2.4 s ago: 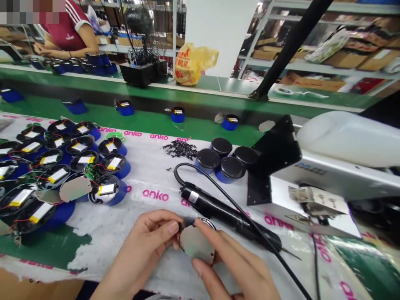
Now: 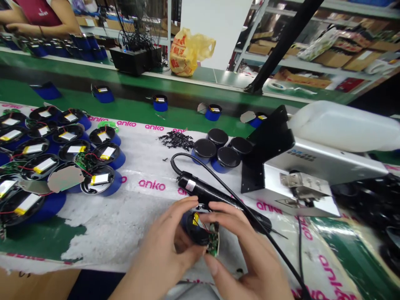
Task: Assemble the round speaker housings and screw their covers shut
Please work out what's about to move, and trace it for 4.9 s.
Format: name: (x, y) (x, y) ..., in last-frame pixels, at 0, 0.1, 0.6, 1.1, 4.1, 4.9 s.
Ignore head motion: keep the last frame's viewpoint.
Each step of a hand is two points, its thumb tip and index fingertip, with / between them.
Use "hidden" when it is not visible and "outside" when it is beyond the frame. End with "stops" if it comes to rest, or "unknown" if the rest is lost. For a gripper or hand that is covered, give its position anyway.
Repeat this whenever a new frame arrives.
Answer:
round green circuit board: (213, 239) (212, 240) (218, 237) (215, 230) hidden (202, 230)
round black speaker cover: hidden hidden hidden hidden (296, 278) (250, 259)
left hand: (200, 245)/(201, 203) (202, 248)/(200, 204) (204, 210)/(203, 204) (204, 214)/(205, 207) unknown
right hand: (213, 244)/(207, 219) (213, 245)/(207, 221) (220, 244)/(213, 218) (214, 237)/(203, 208) (297, 295)/(300, 256) (253, 296)/(257, 255)

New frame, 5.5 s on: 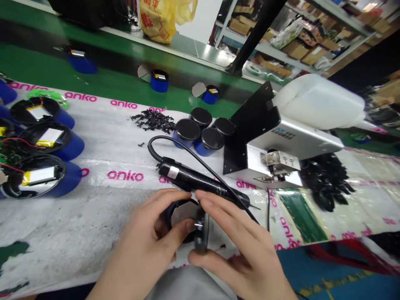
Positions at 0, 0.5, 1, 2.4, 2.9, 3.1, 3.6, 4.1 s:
round blue speaker housing: (183, 221) (180, 223) (179, 225) (214, 195) (210, 196) (205, 198) stops
round black speaker cover: (201, 231) (183, 221) (180, 222) (214, 193) (211, 195) (207, 196) stops
left hand: (191, 217)/(194, 197) (170, 216)/(184, 191) (181, 222)/(184, 203) (222, 188)/(218, 182) (211, 194)/(213, 182) (208, 198)/(214, 183) (215, 194)/(216, 181) (210, 192)/(216, 187)
right hand: (192, 254)/(196, 204) (183, 238)/(174, 204) (182, 237)/(175, 203) unknown

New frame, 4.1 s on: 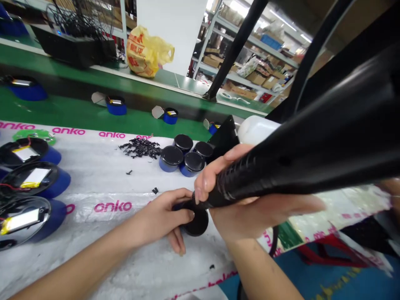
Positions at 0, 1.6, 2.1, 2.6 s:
black electric screwdriver: hidden (375, 184) (289, 196) hidden
left hand: (197, 213)/(201, 207) (200, 254)/(206, 210) (202, 249)/(207, 219) (201, 247)/(206, 218)

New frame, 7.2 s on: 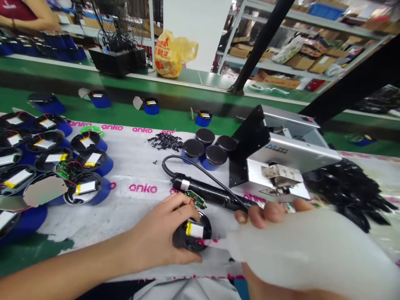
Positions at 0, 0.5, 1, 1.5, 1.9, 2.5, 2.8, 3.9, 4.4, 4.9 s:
white plastic glue bottle: (309, 250) (299, 280) (305, 182) (309, 124) stops
round blue speaker housing: (193, 232) (191, 231) (192, 229) (191, 234) (198, 227) (198, 227) (198, 227) (198, 227) (207, 223) (201, 233)
round green circuit board: (196, 199) (195, 199) (195, 197) (203, 205) (211, 213) (211, 227) (207, 214) (213, 218) (227, 226) (221, 240)
left hand: (197, 260)/(199, 226) (197, 255)/(200, 224) (187, 249)/(200, 225) (191, 260)/(205, 236) (145, 158)/(151, 156) (168, 156)/(167, 163) (192, 193)/(182, 206) (204, 202)/(206, 215) (204, 260)/(209, 200) (213, 259)/(207, 211)
right hand: (310, 234)/(286, 185) (238, 269)/(290, 260) unknown

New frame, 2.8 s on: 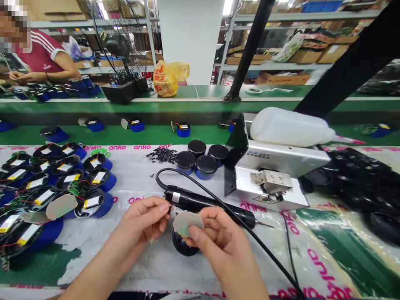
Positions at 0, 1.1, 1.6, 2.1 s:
round blue speaker housing: (186, 238) (186, 238) (196, 234) (190, 245)
round green circuit board: (188, 224) (194, 228) (208, 236) (204, 251)
left hand: (174, 203)/(169, 216) (187, 212)/(189, 225) (193, 273)/(197, 210) (200, 271)/(198, 222)
right hand: (187, 226)/(194, 224) (203, 235)/(186, 208) (212, 241)/(190, 213) (204, 259)/(199, 231)

